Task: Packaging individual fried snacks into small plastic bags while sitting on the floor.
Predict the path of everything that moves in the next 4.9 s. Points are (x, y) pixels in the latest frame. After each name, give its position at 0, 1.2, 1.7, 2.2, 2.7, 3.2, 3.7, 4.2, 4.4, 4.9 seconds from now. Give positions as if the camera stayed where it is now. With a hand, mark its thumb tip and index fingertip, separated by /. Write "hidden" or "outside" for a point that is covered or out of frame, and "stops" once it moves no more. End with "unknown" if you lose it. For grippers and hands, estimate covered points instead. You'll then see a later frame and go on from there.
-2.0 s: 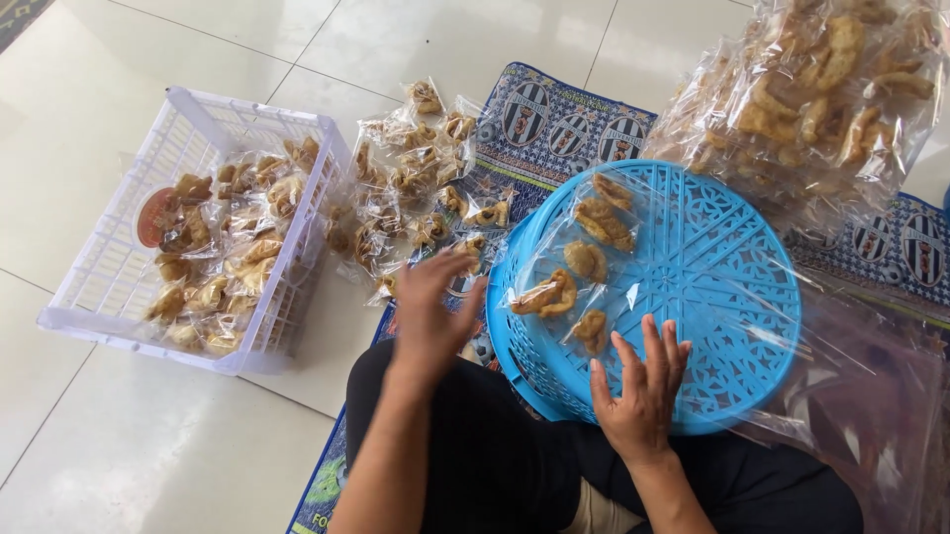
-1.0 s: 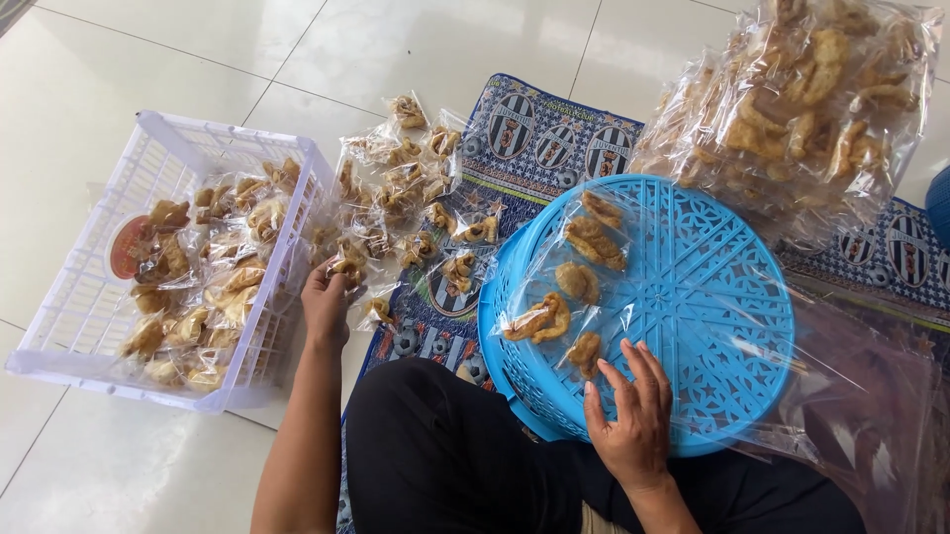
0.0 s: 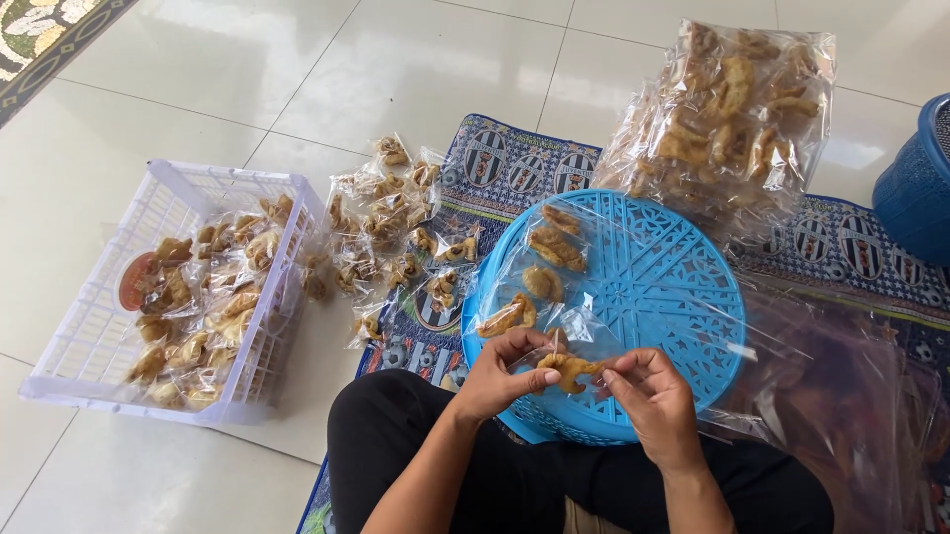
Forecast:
small wrapped fried snack: (570, 368) (560, 381) (580, 361) (577, 371) (575, 374) (576, 373) (573, 379) (580, 384) (581, 386) (572, 384)
left hand: (558, 373)/(557, 348) (573, 368)/(567, 353) (571, 376)/(575, 376) (575, 401)/(575, 384) (566, 373)/(557, 370) (567, 368)/(554, 373) (565, 369)/(557, 369) (578, 381)/(565, 378) (573, 379)/(563, 349) (564, 382)/(563, 373)
right hand: (610, 375)/(618, 368) (578, 365)/(578, 355) (602, 389)/(596, 378) (599, 407)/(595, 392) (603, 386)/(601, 407) (605, 394)/(624, 423) (599, 403)/(609, 419) (610, 385)/(616, 393) (608, 390)/(620, 396) (598, 394)/(600, 381)

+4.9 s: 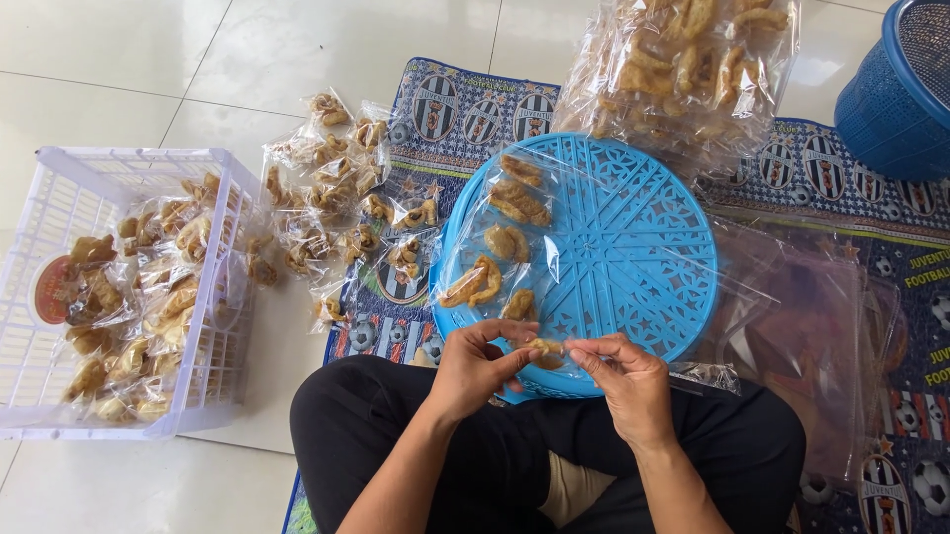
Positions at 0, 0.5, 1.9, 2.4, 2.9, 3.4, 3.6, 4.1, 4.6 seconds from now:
small wrapped fried snack: (546, 353) (553, 336) (853, 311) (884, 312) (837, 319) (651, 301) (602, 273) (571, 274) (568, 276)
large clear plastic bag partly filled with snack packets: (597, 283) (597, 283) (597, 283) (600, 285) (610, 282) (622, 292) (627, 303) (630, 310) (637, 323)
left hand: (538, 353)/(535, 341) (536, 339)/(533, 344) (526, 311)/(570, 356) (767, 338)/(756, 312) (780, 324)/(784, 307) (796, 363)/(790, 353) (805, 380)/(793, 376) (804, 398)/(798, 387) (557, 321)/(524, 262)
right hand: (574, 358)/(575, 344) (588, 350)/(585, 348) (860, 335)/(867, 310) (877, 329)/(868, 299) (851, 339)/(845, 310) (694, 296)/(686, 284) (628, 270)/(624, 263) (589, 263)/(585, 249) (597, 260)/(602, 252)

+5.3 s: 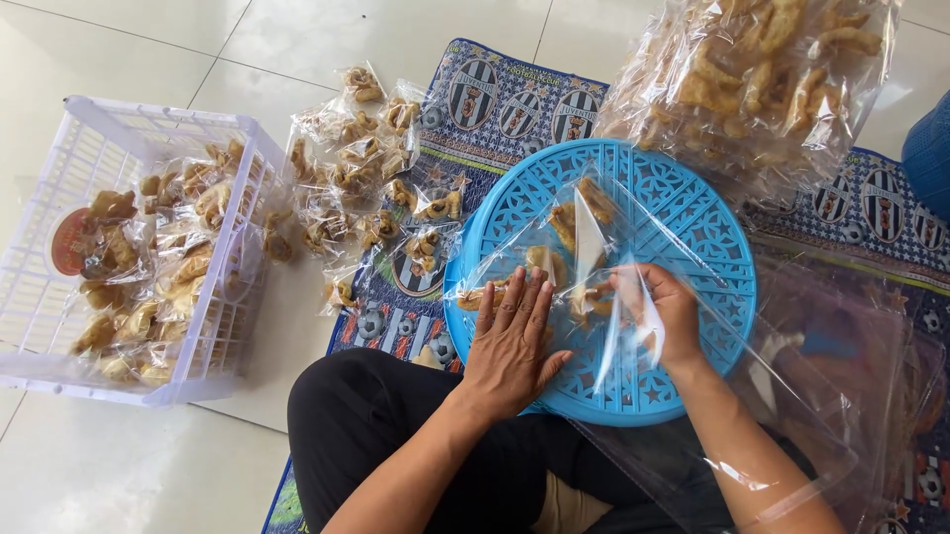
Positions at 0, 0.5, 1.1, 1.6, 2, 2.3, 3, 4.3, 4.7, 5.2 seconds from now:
small wrapped fried snack: (588, 300) (584, 301) hidden hidden hidden hidden (561, 300) stops
small wrapped fried snack: hidden hidden hidden hidden hidden (307, 249) (307, 249) (283, 271) (489, 336) (580, 374)
large clear plastic bag partly filled with snack packets: (656, 349) (656, 349) (658, 354) (654, 334) (639, 318) (631, 321) stops
left hand: (576, 354)/(552, 283) (575, 356)/(560, 289) (573, 352)/(597, 303) (581, 344)/(589, 295) (598, 345)/(591, 287) (595, 346)/(591, 288) (483, 286)/(484, 249) (263, 279)/(273, 251) (474, 325)/(479, 301) (573, 393)/(575, 358)
right hand: (612, 284)/(613, 275) (593, 279)/(594, 274) (595, 284)/(597, 274) (692, 318)/(694, 287) (812, 372)/(849, 345) (785, 364)/(865, 354) (558, 365)/(575, 323) (548, 362)/(563, 326) (570, 373)/(575, 339) (594, 375)/(592, 365)

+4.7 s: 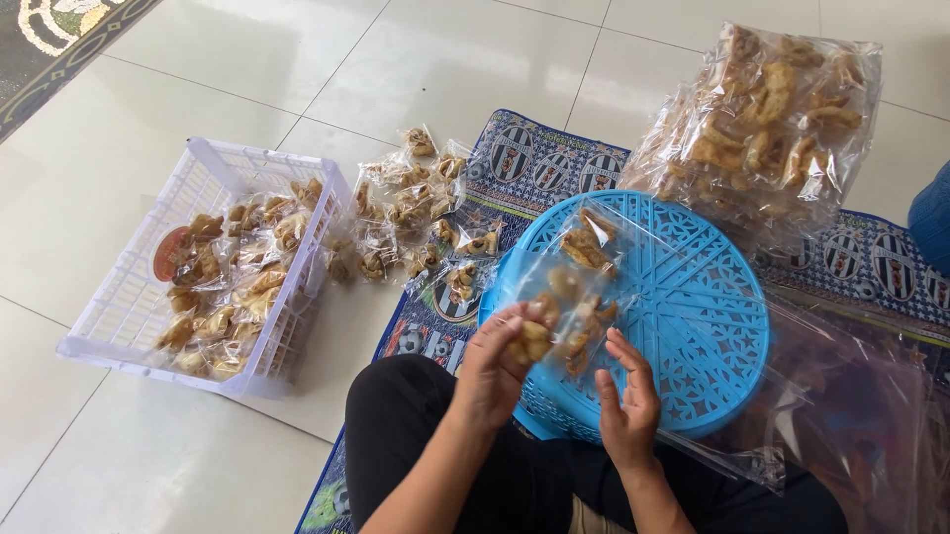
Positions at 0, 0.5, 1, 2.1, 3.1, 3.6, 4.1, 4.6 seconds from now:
small wrapped fried snack: (530, 338) (610, 377) (603, 380) (595, 357) (576, 363) stops
left hand: (521, 321)/(524, 306) (606, 386)/(607, 357) (601, 384)/(600, 374) (584, 366)/(571, 370) (580, 366)/(573, 345) (576, 358)/(575, 350) (585, 366)/(582, 356) (575, 357)/(573, 351)
right hand: (603, 373)/(606, 344) (624, 376)/(622, 367) (616, 393)/(610, 376) (613, 375)/(618, 386) (596, 375)/(606, 377) (592, 372)/(606, 338) (622, 347)/(623, 346) (594, 366)/(597, 344)

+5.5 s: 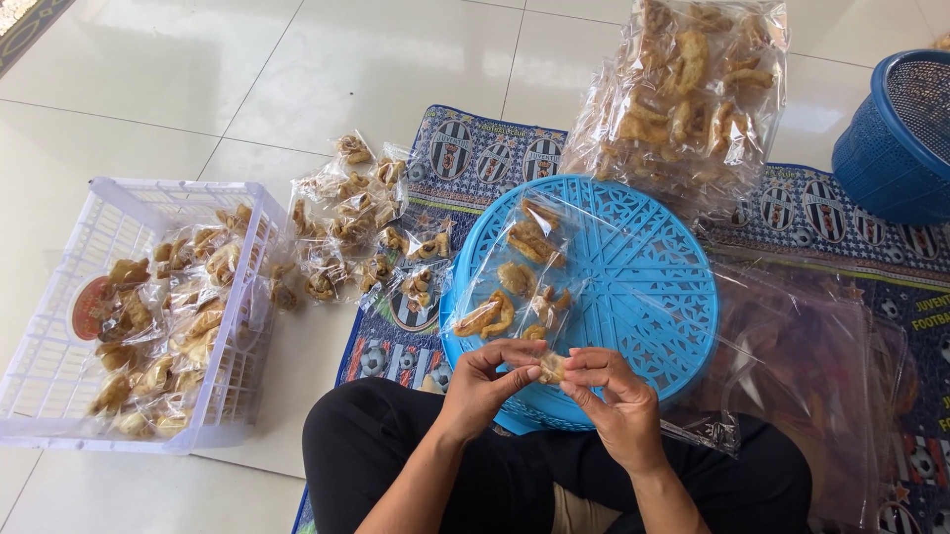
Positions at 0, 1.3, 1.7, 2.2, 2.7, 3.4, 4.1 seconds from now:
small wrapped fried snack: (549, 366) (542, 362) (540, 370) (556, 423) (679, 385) (844, 355) (864, 366)
left hand: (538, 371)/(540, 366) (536, 366)/(527, 337) (530, 362)/(523, 358) (557, 389)/(557, 383) (580, 381)/(599, 400) (763, 398)/(744, 358) (752, 358)/(746, 365)
right hand: (566, 390)/(566, 382) (560, 379)/(574, 375) (548, 407)/(539, 378) (572, 440)/(562, 429) (703, 414)/(717, 374) (870, 371)/(839, 345) (891, 381)/(854, 354)

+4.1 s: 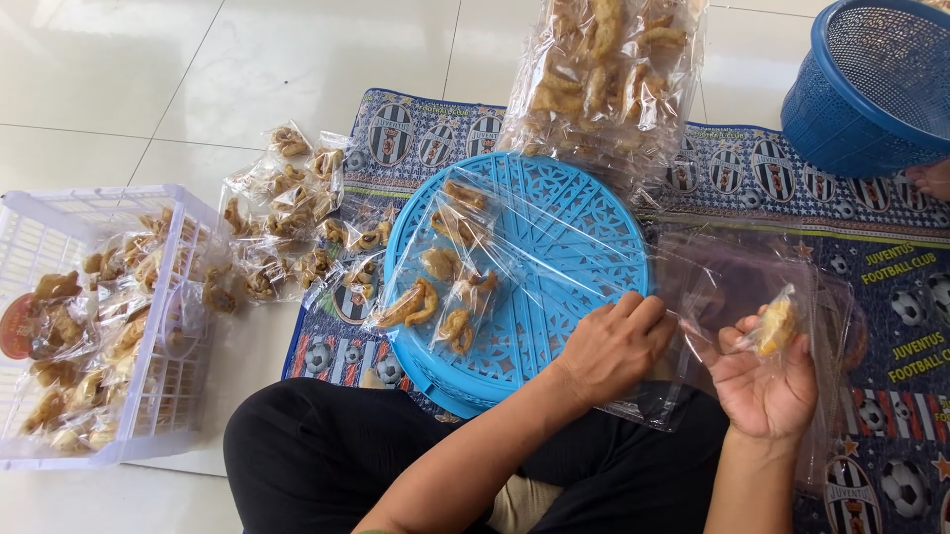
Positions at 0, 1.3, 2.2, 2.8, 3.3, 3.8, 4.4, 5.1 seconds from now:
small wrapped fried snack: (775, 325) (529, 255) (533, 246) (528, 255) (526, 262) hidden hidden hidden
large clear plastic bag partly filled with snack packets: (543, 297) (570, 312) (574, 318) (575, 318) (575, 319) (574, 321) (570, 316) (542, 297)
left hand: (663, 325)/(658, 333) (652, 366)/(655, 352) (501, 306)/(491, 258) (499, 307)/(500, 256) (499, 305)/(504, 261) (495, 306)/(508, 259) (495, 314)/(516, 261) (509, 307)/(508, 249)
right hand: (799, 339)/(767, 314) (533, 255)/(538, 251) (524, 251)/(541, 241) (517, 260)/(534, 259) (541, 267)/(550, 244) (526, 275)/(537, 274) (539, 288)/(537, 276) (697, 335)/(706, 300)

